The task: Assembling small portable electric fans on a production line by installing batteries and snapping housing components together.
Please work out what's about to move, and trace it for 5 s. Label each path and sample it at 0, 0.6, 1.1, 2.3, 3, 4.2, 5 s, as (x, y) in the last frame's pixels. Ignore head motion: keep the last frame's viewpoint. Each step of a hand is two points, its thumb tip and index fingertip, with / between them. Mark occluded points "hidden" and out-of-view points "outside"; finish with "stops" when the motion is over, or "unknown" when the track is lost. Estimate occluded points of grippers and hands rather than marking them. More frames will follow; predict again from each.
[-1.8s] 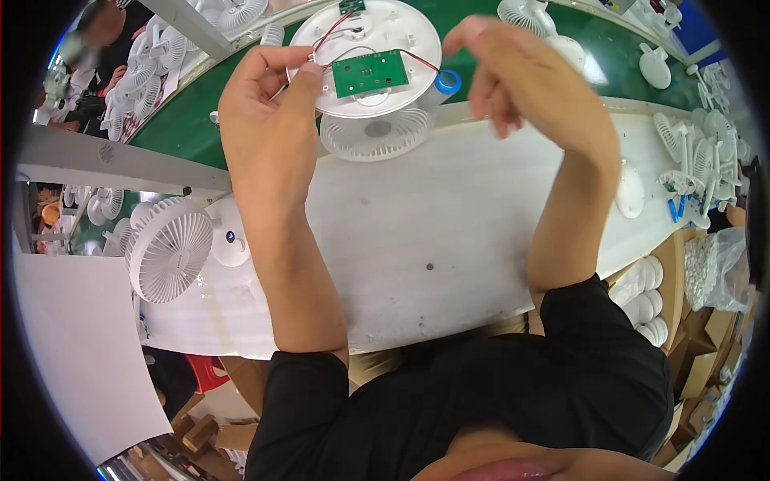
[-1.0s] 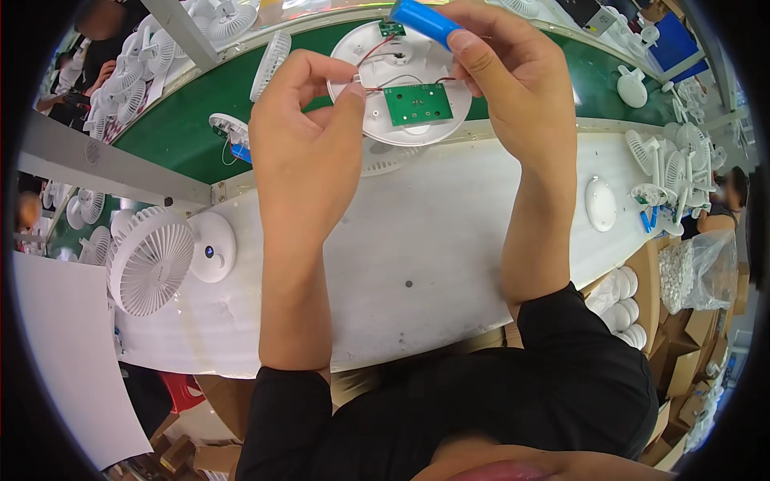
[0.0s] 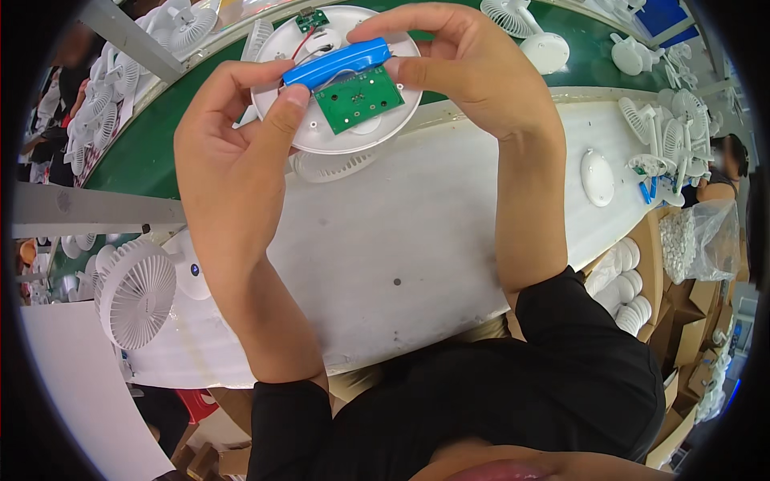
white portable fan: (337, 96) (243, 86) (335, 81) (427, 70) (452, 117) (446, 132) (394, 117)
blue cylindrical battery: (337, 64) (223, 61) (327, 63) hidden hidden hidden hidden
round white base cover: (597, 177) (597, 177) (575, 156) (391, 160) (403, 210) (307, 211) (275, 170)
left hand: (295, 95)/(288, 75) (186, 91)/(192, 75) (266, 86)/(278, 63) (330, 198)/(314, 105) (365, 254)/(352, 164) (145, 99)/(239, 103) (185, 58)/(279, 81)
right hand: (384, 72)/(355, 52) (539, 80)/(547, 79) (569, 151)/(578, 119) (431, 183)/(468, 105) (409, 244)/(423, 163) (379, 238)/(361, 147) (306, 207)/(271, 136)

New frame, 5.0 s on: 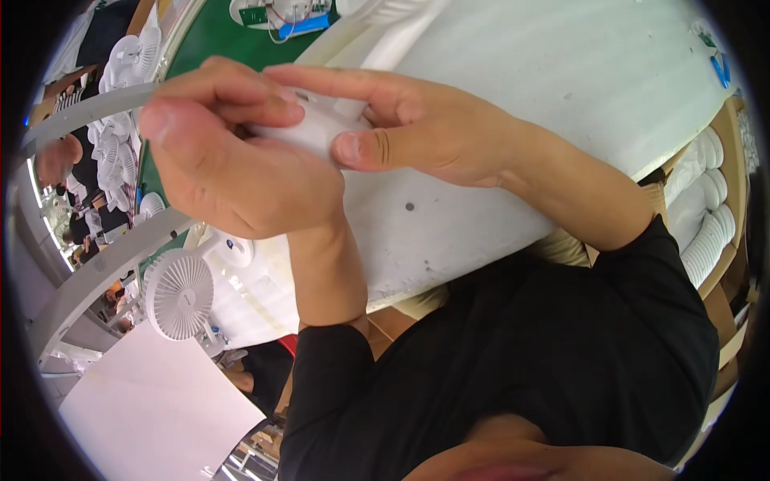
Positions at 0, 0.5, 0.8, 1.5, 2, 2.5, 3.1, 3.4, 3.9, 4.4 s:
white portable fan: (361, 66) (414, 61) (405, 53) (372, 58) (463, 50) (523, 108) outside outside hidden hidden
round white base cover: (295, 142) (337, 155) (316, 156) (280, 200) (354, 172) (396, 200) outside outside outside outside
white portable fan: (279, 12) (279, 12) (279, 12) (279, 12) (279, 12) (279, 12) (279, 12) (279, 12) outside (376, 33)
blue cylindrical battery: (304, 25) (304, 25) (304, 25) (304, 25) (304, 25) (304, 25) (304, 25) (304, 25) (406, 13) (417, 109)
left hand: (155, 130)/(256, 71) (174, 133)/(315, 101) (121, 134)/(252, 100) (64, 207)/(132, 186) (180, 136)/(326, 108) (201, 239)/(328, 107) (293, 58)/(292, 33) (259, 80)/(258, 64) (386, 8)/outside (361, 35)/(351, 32)
right hand: (335, 163)/(291, 101) (354, 160)/(310, 76) (361, 174)/(295, 85) (271, 260)/(215, 86) (389, 220)/(320, 29) (440, 260)/(363, 44) outside outside outside outside

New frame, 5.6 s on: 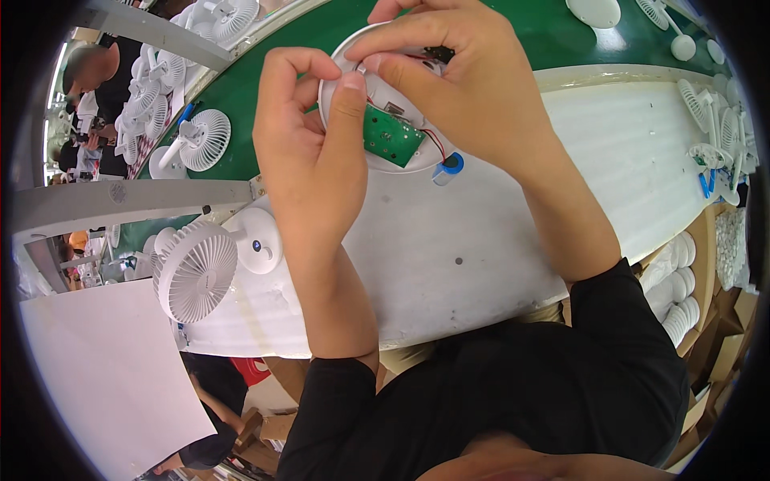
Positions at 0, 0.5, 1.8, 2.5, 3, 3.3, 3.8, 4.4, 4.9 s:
white portable fan: (387, 108) (380, 109) (411, 109) (500, 286) (530, 314) (527, 327) (503, 304) (454, 246) (359, 218)
blue cylindrical battery: (449, 168) (437, 164) (465, 131) (554, 212) (556, 326) (534, 316) (505, 293) (433, 248) (335, 219)
stack of white base covers: hidden hidden hidden hidden hidden hidden hidden (693, 332) (669, 286)
left hand: (356, 89)/(339, 77) (343, 105)/(338, 88) (393, 113)/(388, 112) (497, 289)/(495, 290) (500, 311)/(498, 309) (502, 323)/(495, 321) (478, 316)/(463, 317) (446, 306)/(431, 301) (326, 273)/(319, 269)
right hand: (381, 66)/(358, 62) (383, 75)/(365, 74) (473, 106)/(463, 106) (543, 216)/(549, 199) (570, 313)/(580, 289) (564, 298)/(566, 283) (536, 296)/(528, 273) (602, 256)/(611, 239) (656, 277)/(673, 286)

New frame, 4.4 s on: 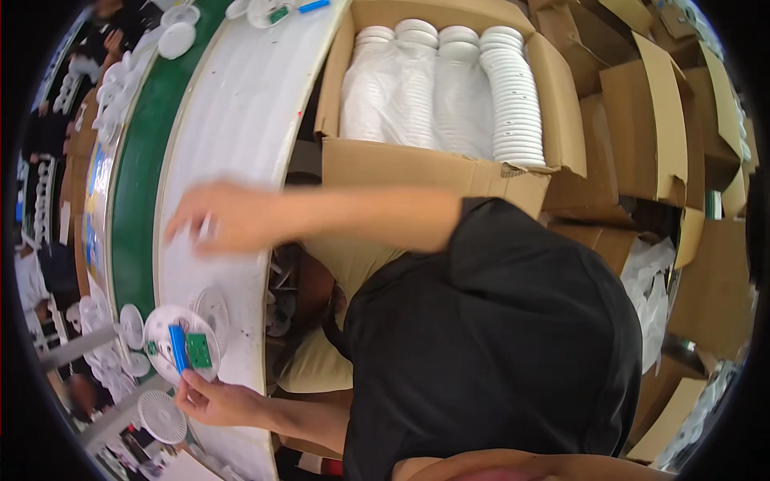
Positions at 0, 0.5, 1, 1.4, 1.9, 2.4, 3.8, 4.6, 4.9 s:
white portable fan: (186, 337) (171, 362) (178, 364) (180, 370) (231, 335) (206, 338) (188, 359) (205, 341) (209, 347)
blue cylindrical battery: (179, 349) (165, 372) (173, 373) (174, 380) (232, 335) (208, 340) (189, 369) (208, 345) (212, 349)
stack of white base covers: (500, 38) (478, 59) (471, 65) (475, 57) (507, 48) (378, 34) (217, 128) stops
stack of white base covers: (504, 60) (504, 60) (504, 60) (504, 60) (504, 60) hidden (494, 73) (207, 158) (207, 162)
left hand: (180, 374)/(186, 375) (163, 396)/(168, 397) (172, 396)/(176, 396) (175, 400)/(179, 401) (238, 355)/(236, 359) (211, 365)/(211, 365) (186, 397)/(188, 394) (214, 376)/(207, 371) (220, 379)/(213, 375)
right hand: (205, 246)/(178, 244) (470, 72)/(495, 50) (470, 79)/(477, 43) (483, 65)/(486, 47) (509, 49)/(502, 25) (372, 14)/(371, 9) (505, 86)/(495, 51) (214, 146)/(221, 101) (223, 159)/(204, 127)

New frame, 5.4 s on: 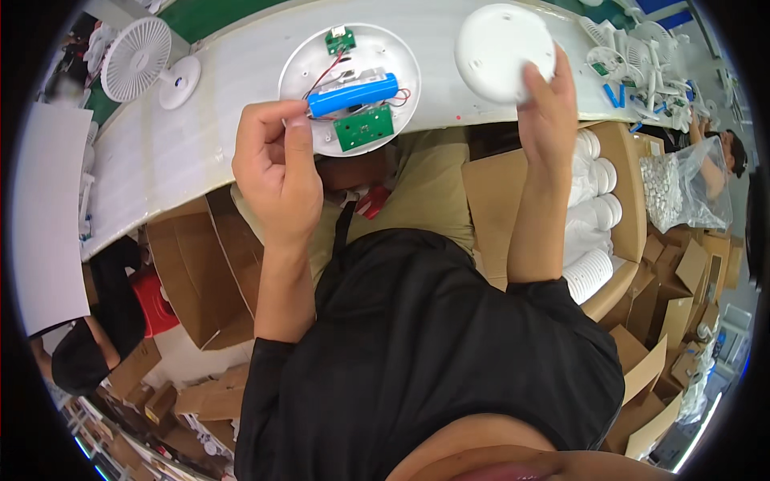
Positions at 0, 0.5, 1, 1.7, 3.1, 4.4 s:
white portable fan: (350, 90) (338, 82) (336, 87) (351, 131) (383, 186) (367, 200)
round white base cover: (505, 54) (378, 109) (361, 107) (371, 178) (309, 257) (314, 291)
left hand: (300, 119)/(300, 100) (309, 132)/(279, 93) (321, 160)/(289, 108) (347, 213)/(315, 164) (172, 208)/(253, 167) (214, 335)/(313, 272)
right hand: (522, 68)/(535, 39) (416, 107)/(428, 43) (395, 109)/(397, 43) (384, 196)/(368, 128) (351, 275)/(300, 173) (336, 312)/(275, 187)

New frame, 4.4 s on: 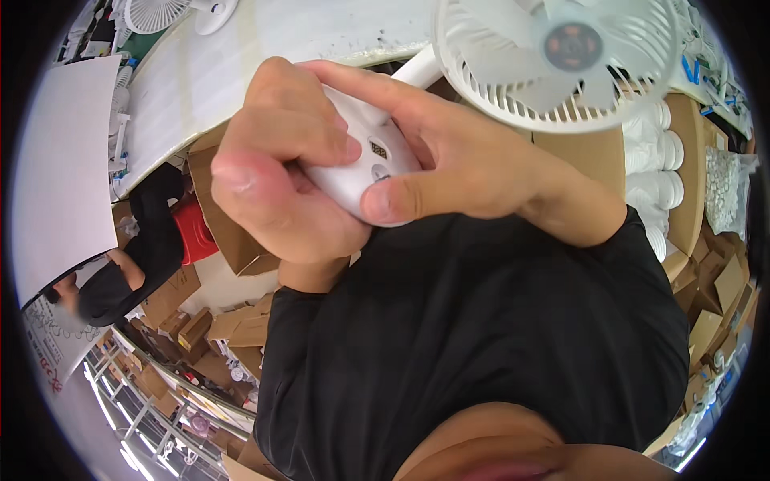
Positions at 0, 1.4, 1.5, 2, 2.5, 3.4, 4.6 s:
white portable fan: (423, 78) (424, 129) (415, 120) (365, 130) (352, 97) (432, 32) hidden
round white base cover: (343, 186) (346, 210) (342, 206) (324, 209) (317, 193) (369, 126) hidden
left hand: (198, 219)/(344, 156) (193, 186)/(315, 135) (198, 212)/(326, 148) (150, 192)/(238, 125) (123, 195)/(204, 142) (288, 83)/(350, 75) (366, 39)/(365, 34)
right hand: (368, 218)/(317, 78) (400, 226)/(381, 34) (395, 219)/(353, 51) (390, 221)/(282, 15) (367, 189)/(248, 40) (394, 128)/(316, 46) outside

